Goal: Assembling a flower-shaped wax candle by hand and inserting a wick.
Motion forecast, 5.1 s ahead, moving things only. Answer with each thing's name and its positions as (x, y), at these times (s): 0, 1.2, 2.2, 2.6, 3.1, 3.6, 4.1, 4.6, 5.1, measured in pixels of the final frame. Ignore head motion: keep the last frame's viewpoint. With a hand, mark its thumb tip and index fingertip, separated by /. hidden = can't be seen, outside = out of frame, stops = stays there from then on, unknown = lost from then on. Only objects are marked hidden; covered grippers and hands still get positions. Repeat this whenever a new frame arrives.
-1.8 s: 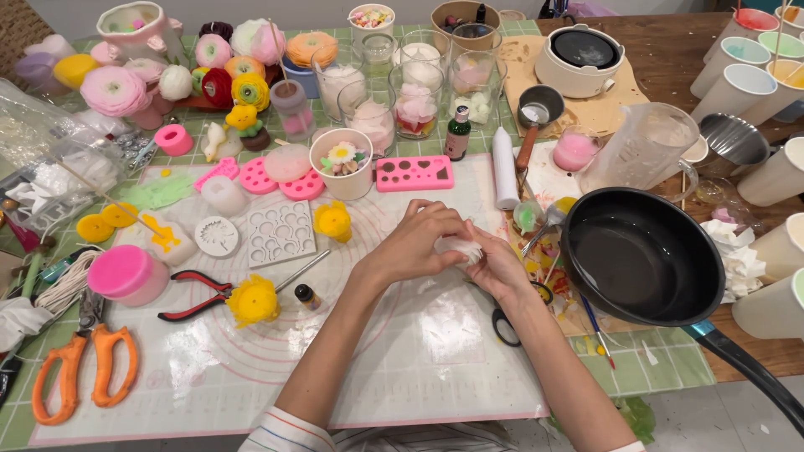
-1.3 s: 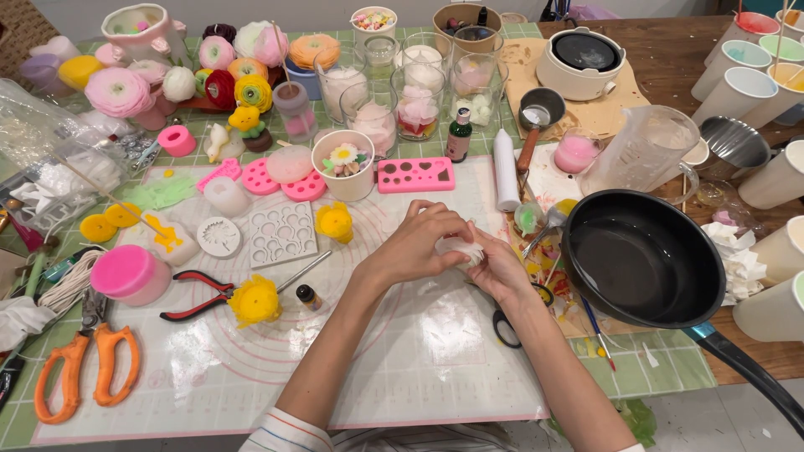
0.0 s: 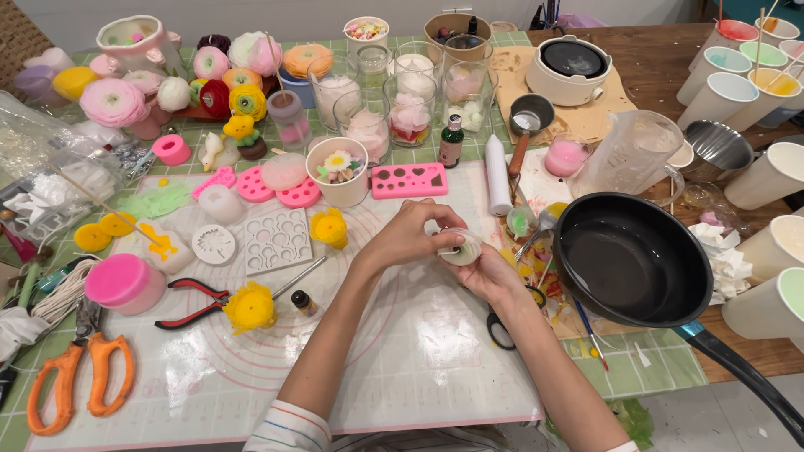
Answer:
left hand: (460, 242)/(460, 231) (460, 235)/(459, 233) (443, 228)/(450, 220) (441, 230)/(451, 221) (442, 238)/(454, 222) (441, 238)/(453, 220) (446, 245)/(454, 211) (442, 255)/(457, 213) (420, 222)/(432, 206)

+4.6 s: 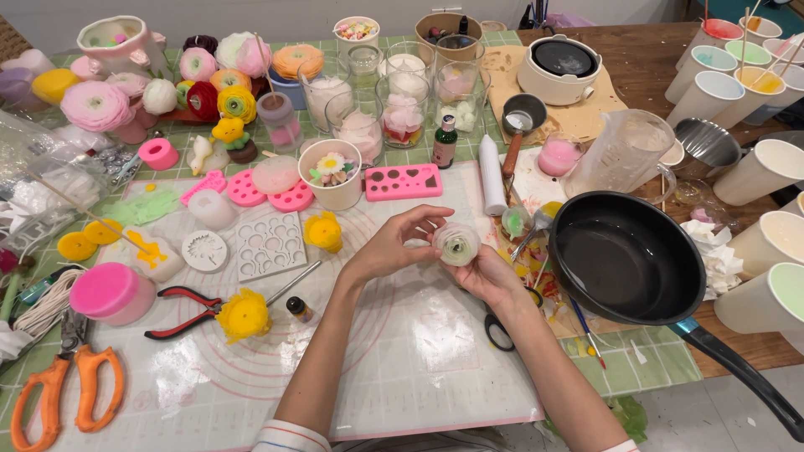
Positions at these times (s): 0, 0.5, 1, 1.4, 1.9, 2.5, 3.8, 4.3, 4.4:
left hand: (439, 258)/(452, 215) (415, 225)/(427, 208) (441, 247)/(452, 238) (443, 243)/(454, 231) (450, 241)/(454, 232) (386, 222)/(386, 215) (609, 237)/(618, 235) (598, 237)/(608, 234) (599, 234)/(607, 235)
right hand: (460, 236)/(441, 227) (462, 222)/(447, 214) (463, 225)/(455, 220) (466, 225)/(460, 219) (467, 224)/(464, 218) (472, 219)/(457, 223) (468, 228)/(450, 233) stops

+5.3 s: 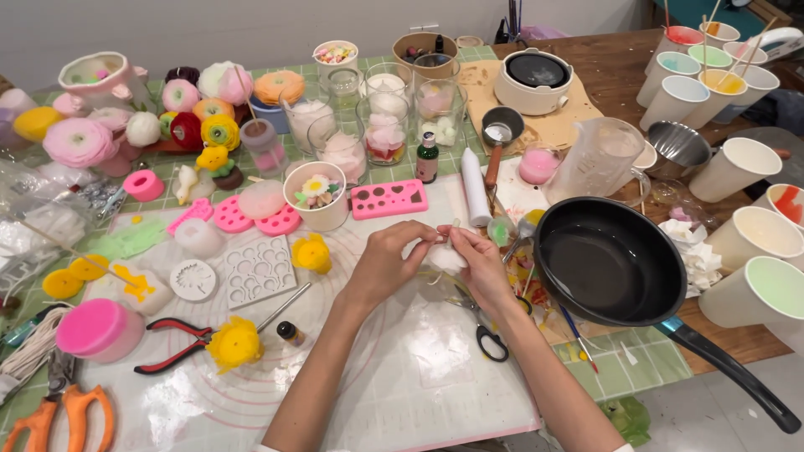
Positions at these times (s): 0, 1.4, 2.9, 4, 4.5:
left hand: (427, 244)/(431, 235) (423, 244)/(424, 238) (437, 264)/(448, 248) (432, 251)/(441, 239) (426, 242)/(435, 231)

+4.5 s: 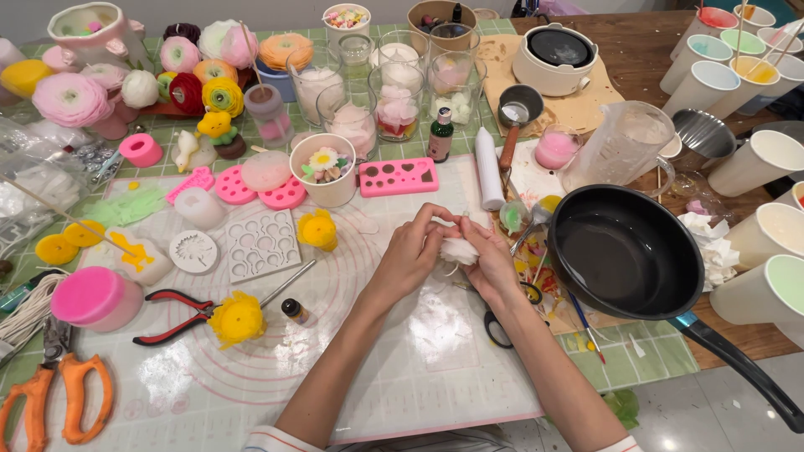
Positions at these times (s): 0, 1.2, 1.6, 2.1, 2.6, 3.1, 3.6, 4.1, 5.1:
thin white wax petal: hidden hidden hidden (409, 222) (459, 239) (458, 230) (585, 228) hidden hidden
left hand: (438, 229)/(448, 218) (439, 226)/(448, 212) (378, 213)/(384, 205) (407, 227)/(410, 214) (456, 239)/(457, 230) (455, 229)/(455, 222) (581, 218)/(593, 215) (589, 242)/(599, 239) (459, 240)/(462, 231)

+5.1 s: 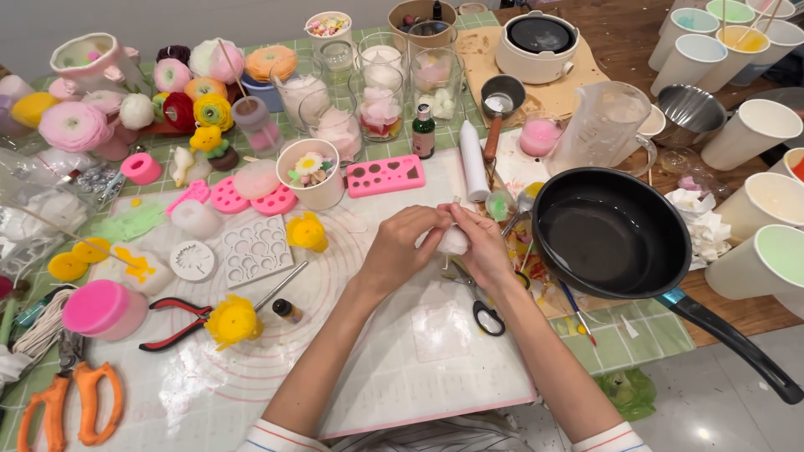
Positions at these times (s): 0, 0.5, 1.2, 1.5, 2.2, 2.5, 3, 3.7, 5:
left hand: (442, 230)/(445, 221) (437, 242)/(444, 232) (439, 228)/(445, 223) (446, 232)/(447, 222) (436, 224)/(440, 220) (437, 222)/(439, 219) (431, 211)/(441, 202) (432, 211)/(436, 207) (369, 204)/(376, 199)
right hand: (459, 208)/(441, 210) (462, 207)/(444, 212) (461, 206)/(442, 211) (461, 208)/(445, 215) (461, 205)/(442, 211) (461, 204)/(445, 212) (465, 201)/(442, 207) (455, 209)/(427, 208) (444, 227)/(436, 228)

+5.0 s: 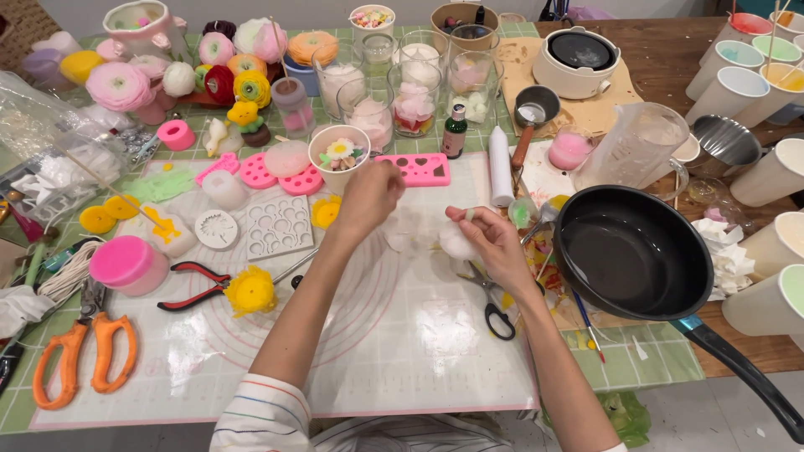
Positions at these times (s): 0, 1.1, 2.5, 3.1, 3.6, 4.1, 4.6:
white wax flower candle: (459, 241) (459, 243) (478, 235) stops
thin white wax petal: (402, 191) hidden (470, 231) hidden hidden hidden hidden
left hand: (392, 193)/(399, 189) (597, 233)/(603, 236) (457, 235)/(471, 221) (457, 232)/(473, 221) (465, 224)/(473, 217) stops
right hand: (463, 222)/(455, 223) (465, 219)/(456, 216) (487, 206)/(473, 205) stops

